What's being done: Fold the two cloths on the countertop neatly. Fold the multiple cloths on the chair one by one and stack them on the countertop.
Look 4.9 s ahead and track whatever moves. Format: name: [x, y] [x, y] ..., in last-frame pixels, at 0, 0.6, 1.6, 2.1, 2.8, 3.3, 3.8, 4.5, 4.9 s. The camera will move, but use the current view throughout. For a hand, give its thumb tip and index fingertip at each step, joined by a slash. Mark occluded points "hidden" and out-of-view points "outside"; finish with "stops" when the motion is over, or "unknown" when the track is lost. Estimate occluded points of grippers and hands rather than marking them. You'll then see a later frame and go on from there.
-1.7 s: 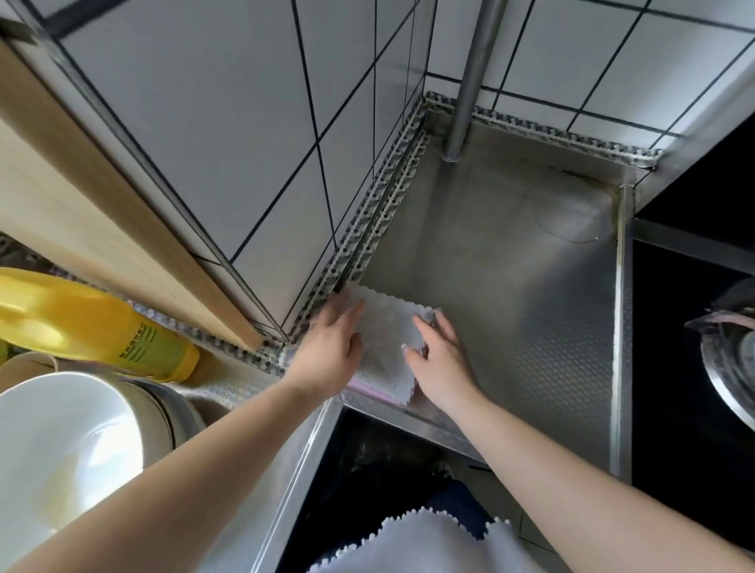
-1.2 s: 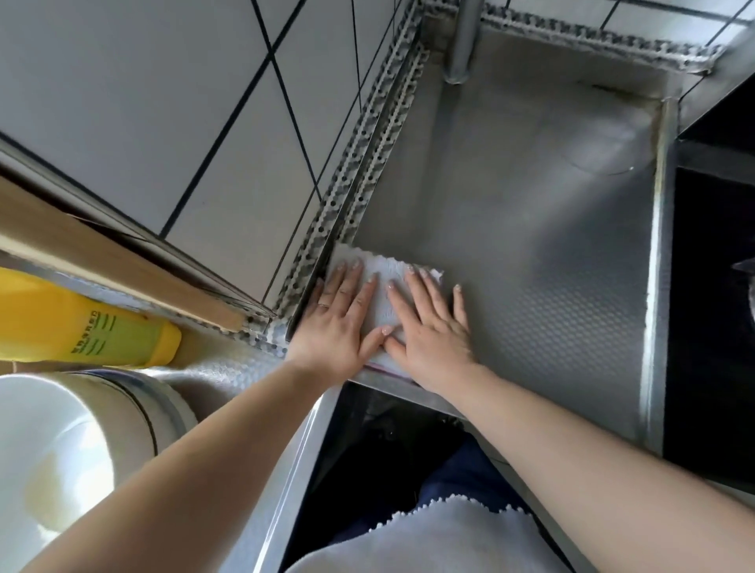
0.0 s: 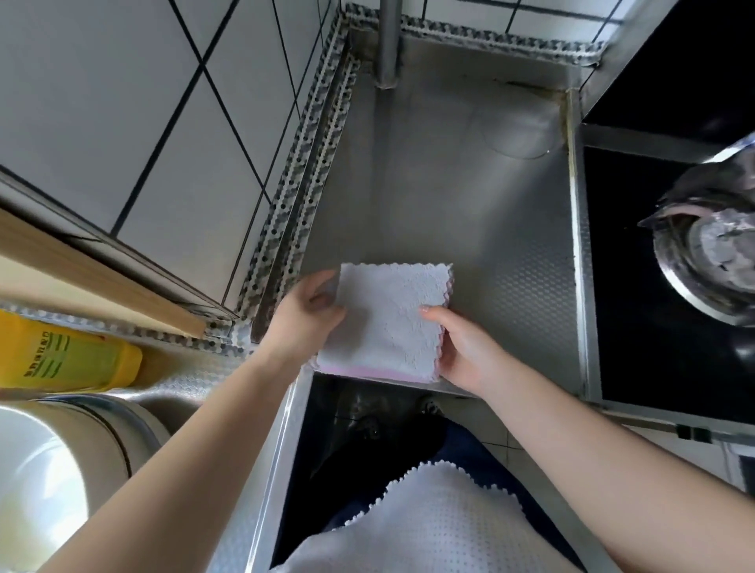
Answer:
stack of folded grey and purple cloths: [386, 321] [595, 434] outside outside outside hidden hidden hidden hidden
left hand: [341, 307]/[342, 279] [582, 404]/[563, 359] outside outside unknown
right hand: [415, 311]/[404, 306] [643, 448]/[615, 417] outside outside unknown

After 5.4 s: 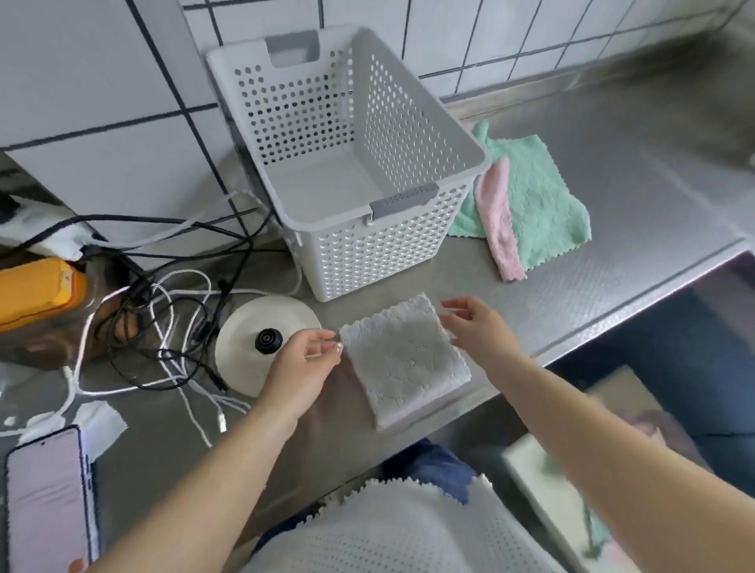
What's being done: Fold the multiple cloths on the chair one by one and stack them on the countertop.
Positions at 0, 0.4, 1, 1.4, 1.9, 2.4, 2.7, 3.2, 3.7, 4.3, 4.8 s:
pink cloth with green backing: [671, 496] [671, 496] [671, 496] [671, 496] [671, 496] [671, 496] [671, 496] [686, 494] [695, 507] [728, 522] [737, 532]
left hand: [338, 343]/[338, 334] [396, 420]/[399, 410] outside outside outside [668, 505]/[662, 464] [648, 505]/[650, 458] [675, 461]/[681, 436] [711, 490]/[729, 487] [738, 497]/[735, 492] [711, 441]/[710, 444]
right hand: [440, 310]/[440, 304] [483, 461]/[485, 452] outside outside outside [695, 545]/[722, 525] [653, 530]/[670, 503] [724, 503]/[720, 482] [733, 507]/[730, 507] outside outside

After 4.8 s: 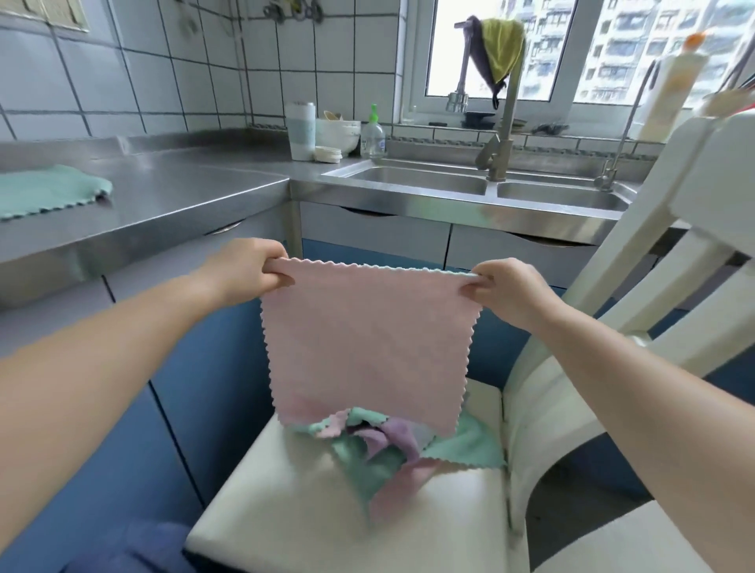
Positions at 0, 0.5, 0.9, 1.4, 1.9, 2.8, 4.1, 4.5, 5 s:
pink cloth with green backing: [369, 343] [380, 338] [361, 567] [370, 545] [373, 536] [375, 530] [367, 547] [349, 543] [339, 524]
left hand: [291, 278]/[282, 276] [250, 303]/[252, 302] [256, 544]/[232, 571] [292, 474]/[283, 490] [307, 463]/[296, 474] [357, 507]/[357, 487] outside [303, 566]/outside [311, 458]/[302, 464]
right hand: [469, 283]/[483, 298] [503, 310]/[500, 324] outside [469, 515]/[468, 528] [469, 507]/[468, 505] [402, 529]/[406, 494] [365, 493]/[367, 488] [357, 483]/[362, 478] [375, 482]/[377, 480]

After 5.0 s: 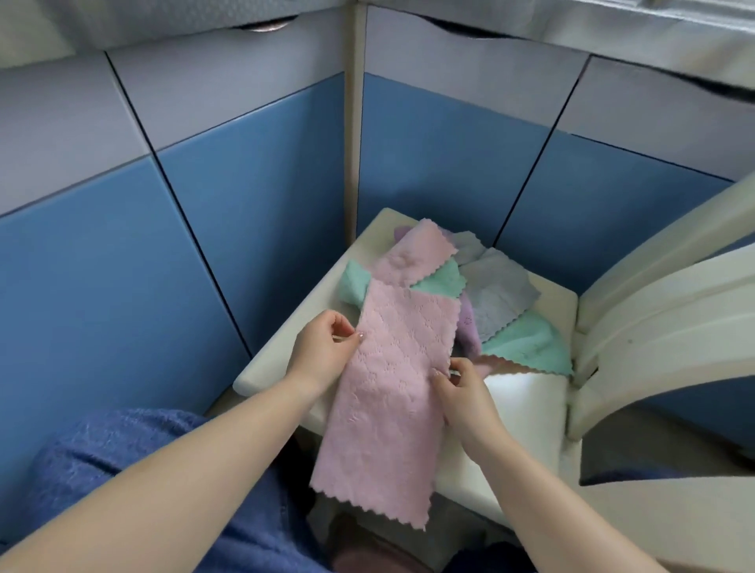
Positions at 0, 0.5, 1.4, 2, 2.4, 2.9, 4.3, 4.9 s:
pink cloth with green backing: [389, 399] [394, 404] [403, 336] [406, 339] [410, 336] [349, 385] [342, 391] [267, 290]
left hand: [363, 331]/[352, 335] [315, 442]/[365, 410] [378, 327]/[369, 342] [363, 327]/[352, 324] [365, 327]/[366, 324] [308, 372]/[325, 365] [300, 377]/[307, 358] [207, 291]/[208, 260]
right hand: [431, 366]/[432, 365] [451, 487]/[413, 435] [438, 337]/[450, 356] [447, 334]/[454, 333] [449, 334]/[460, 338] [390, 363]/[402, 359] [374, 392]/[377, 370] [322, 281]/[316, 245]

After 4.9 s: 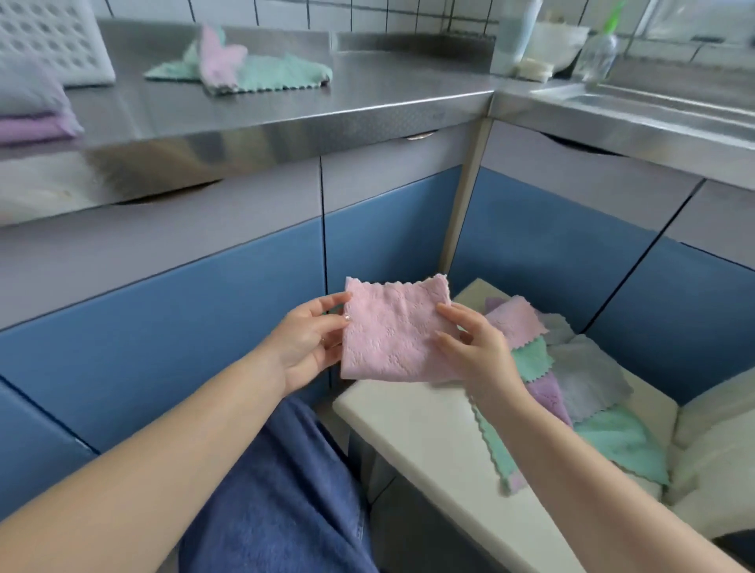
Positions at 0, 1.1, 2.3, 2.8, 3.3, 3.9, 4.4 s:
pink cloth with green backing: [398, 330] outside outside outside hidden hidden hidden
green cloth with pink backing: [517, 334] [517, 334] [517, 334] [517, 334] [517, 334] [504, 332] [493, 335]
left hand: [350, 321]/[355, 298] outside outside [111, 24]/outside [465, 291]/[482, 269] [460, 372]/[467, 373] [438, 340]/[435, 347]
right hand: [434, 331]/[433, 302] outside outside [156, 43]/outside [573, 257]/[587, 229] [542, 351]/[529, 335] [532, 371]/[508, 349]

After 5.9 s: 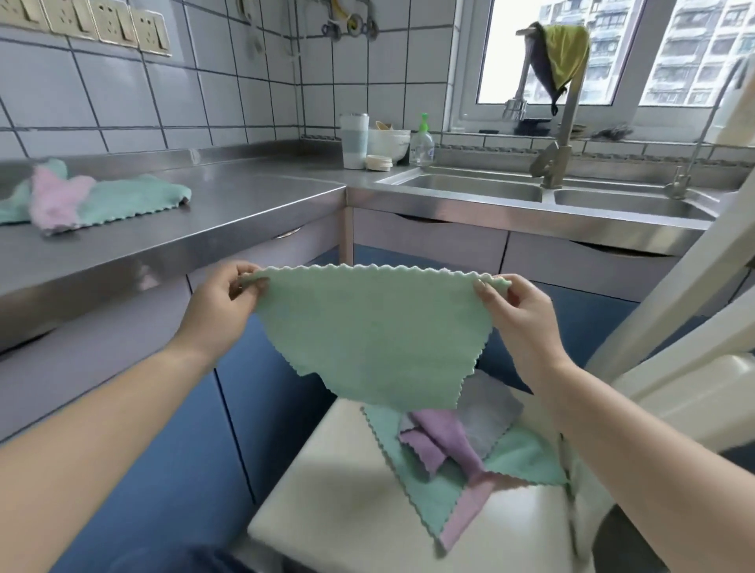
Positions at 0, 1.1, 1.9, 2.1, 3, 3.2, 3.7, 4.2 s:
green cloth with pink backing: [377, 333] [382, 533] [381, 527] [381, 527] [378, 536] [374, 537] [356, 535] [348, 539]
left hand: [265, 277]/[269, 275] [308, 462]/[300, 438] [314, 460]/[306, 429] [364, 533]/[369, 510] outside outside [289, 549]/[303, 546] [309, 557]/[348, 532]
right hand: [475, 282]/[476, 290] [471, 496]/[469, 510] [463, 502]/[467, 485] [391, 546]/[390, 513] [378, 486]/[376, 460] [371, 488]/[389, 486] [378, 490]/[400, 504] [403, 550]/[370, 517]

